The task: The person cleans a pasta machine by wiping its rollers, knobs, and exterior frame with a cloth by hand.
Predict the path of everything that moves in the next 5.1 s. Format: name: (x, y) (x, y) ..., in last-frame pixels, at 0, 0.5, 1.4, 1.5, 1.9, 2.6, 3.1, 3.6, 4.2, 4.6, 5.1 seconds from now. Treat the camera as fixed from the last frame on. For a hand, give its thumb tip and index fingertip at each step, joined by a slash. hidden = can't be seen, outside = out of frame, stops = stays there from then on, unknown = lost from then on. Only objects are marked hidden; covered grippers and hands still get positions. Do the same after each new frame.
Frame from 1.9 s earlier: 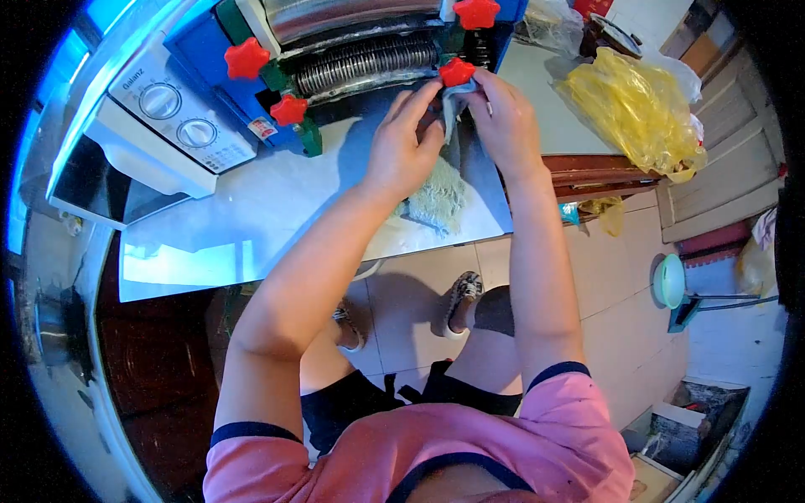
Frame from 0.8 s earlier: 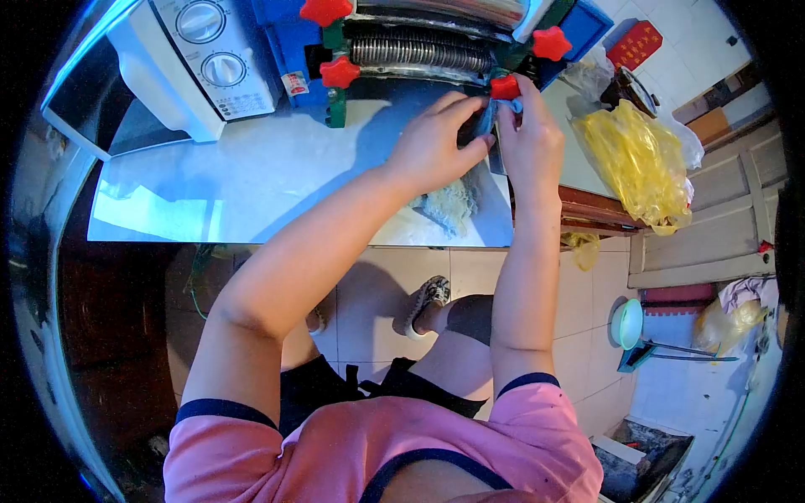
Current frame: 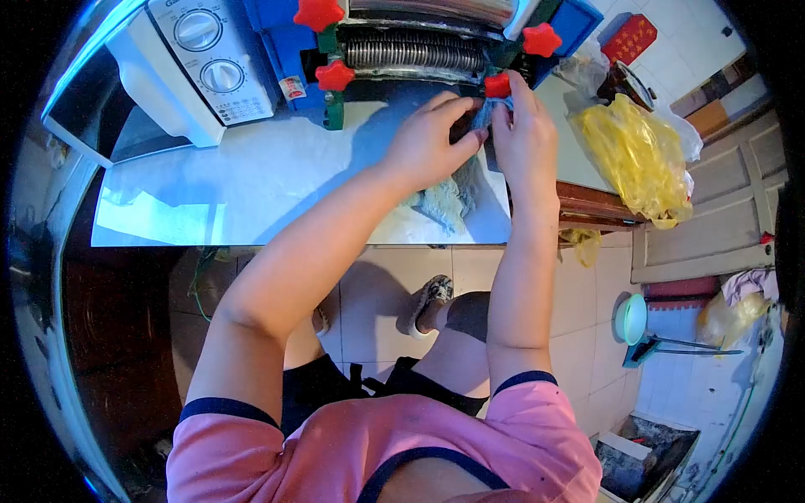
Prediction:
light green cleaning cloth: (453, 189) (459, 183) (445, 151) (461, 151) (474, 127) (445, 158) (461, 138) (478, 168) (472, 163) (465, 159) (464, 152)
left hand: (480, 136)/(471, 103) (480, 137)/(474, 106) (438, 88)/(443, 99) (458, 97)/(463, 96) (497, 130)/(494, 104) (504, 132)/(499, 104) (499, 120)/(498, 97) (488, 96)/(499, 89) (470, 82)/(494, 85) (475, 68)/(494, 84) (486, 67)/(483, 76)
right hand: (500, 101)/(509, 78) (499, 102)/(512, 73) (508, 127)/(518, 102) (506, 121)/(514, 97) (505, 127)/(514, 96) (501, 128)/(514, 95) (502, 133)/(515, 98) (505, 131)/(514, 96) (503, 131)/(516, 94) (512, 135)/(521, 108) (504, 134)/(509, 112)

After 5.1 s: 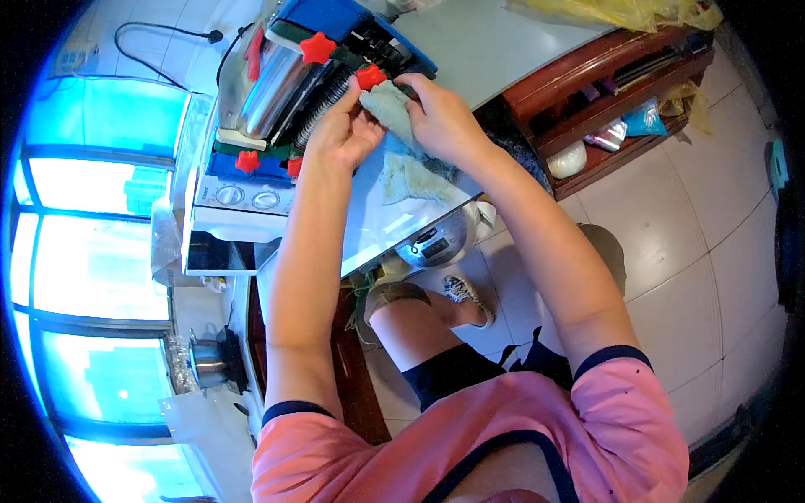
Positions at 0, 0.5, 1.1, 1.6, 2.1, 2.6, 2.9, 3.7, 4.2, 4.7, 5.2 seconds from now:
light green cleaning cloth: (402, 138) (399, 129) (385, 129) (378, 135) (374, 131) (386, 131) (387, 172) (342, 198) (338, 194) (342, 194) (348, 192)
left hand: (351, 79)/(367, 78) (348, 85)/(373, 78) (340, 86)/(364, 86) (334, 102)/(354, 98) (345, 82)/(361, 87) (376, 85)/(356, 85) (340, 164)/(351, 153) (299, 170)/(287, 162) (295, 166)/(288, 162) (300, 167)/(294, 166) (309, 162)/(296, 160)
right hand: (411, 101)/(403, 81) (414, 101)/(407, 80) (409, 117)/(405, 100) (406, 141)/(403, 132) (401, 142)/(396, 124) (401, 142)/(396, 120) (401, 155)/(402, 144) (378, 196)/(374, 186) stops

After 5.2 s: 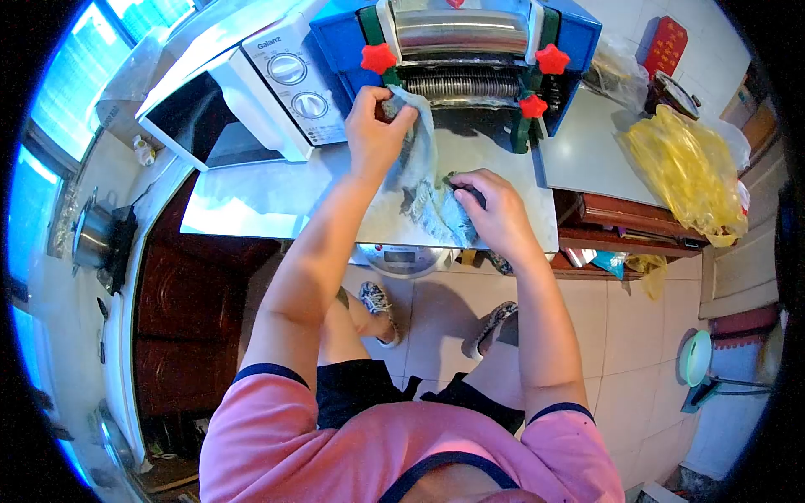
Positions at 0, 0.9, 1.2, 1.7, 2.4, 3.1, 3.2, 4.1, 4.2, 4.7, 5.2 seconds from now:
light green cleaning cloth: (424, 170) (397, 164) (377, 185) (394, 190) (361, 186) (327, 159) (347, 144) (375, 130) (377, 129) (383, 124) (389, 127)
left hand: (400, 111)/(390, 98) (352, 122)/(359, 107) (324, 145)/(356, 128) (349, 161)/(378, 158) (360, 175)/(378, 160) (343, 137)/(352, 136) (385, 127)/(377, 122) (409, 121)/(401, 105) (409, 127)/(400, 115) (416, 121)/(399, 114) (410, 111)/(399, 113)
right hand: (462, 196)/(460, 184) (461, 194)/(459, 183) (463, 188)/(463, 176) (441, 172)/(435, 175) (391, 232)/(382, 201) (446, 188)/(440, 171) (445, 188)/(440, 174) (449, 190)/(442, 178) stops

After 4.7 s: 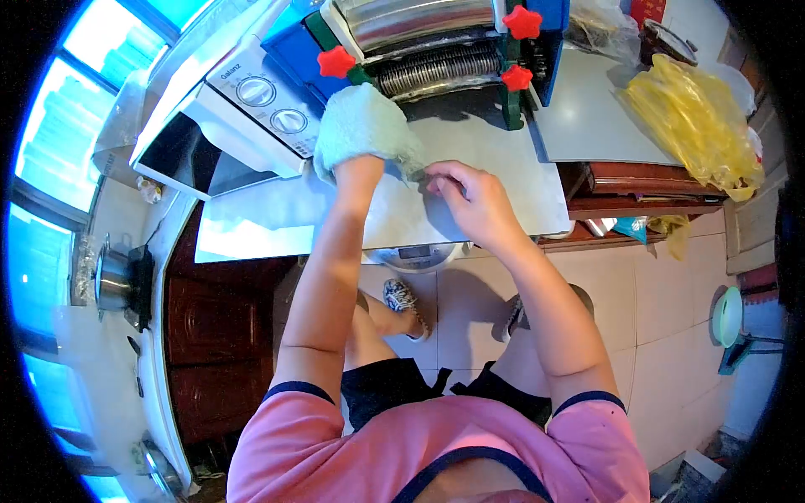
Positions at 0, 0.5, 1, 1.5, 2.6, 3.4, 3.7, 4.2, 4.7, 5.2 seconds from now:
light green cleaning cloth: (362, 127) (369, 129) (367, 124) (367, 124) (377, 111) (375, 117) (376, 123) (380, 113) (355, 119) (359, 120)
left hand: (395, 117)/(377, 112) (387, 107)/(376, 111) (388, 104)/(379, 109) (397, 115)/(380, 113) (360, 99)/(361, 95) (371, 99)/(368, 97) (367, 105)/(362, 98) (359, 91)/(362, 92) (396, 116)/(379, 107) (387, 132)/(381, 123)

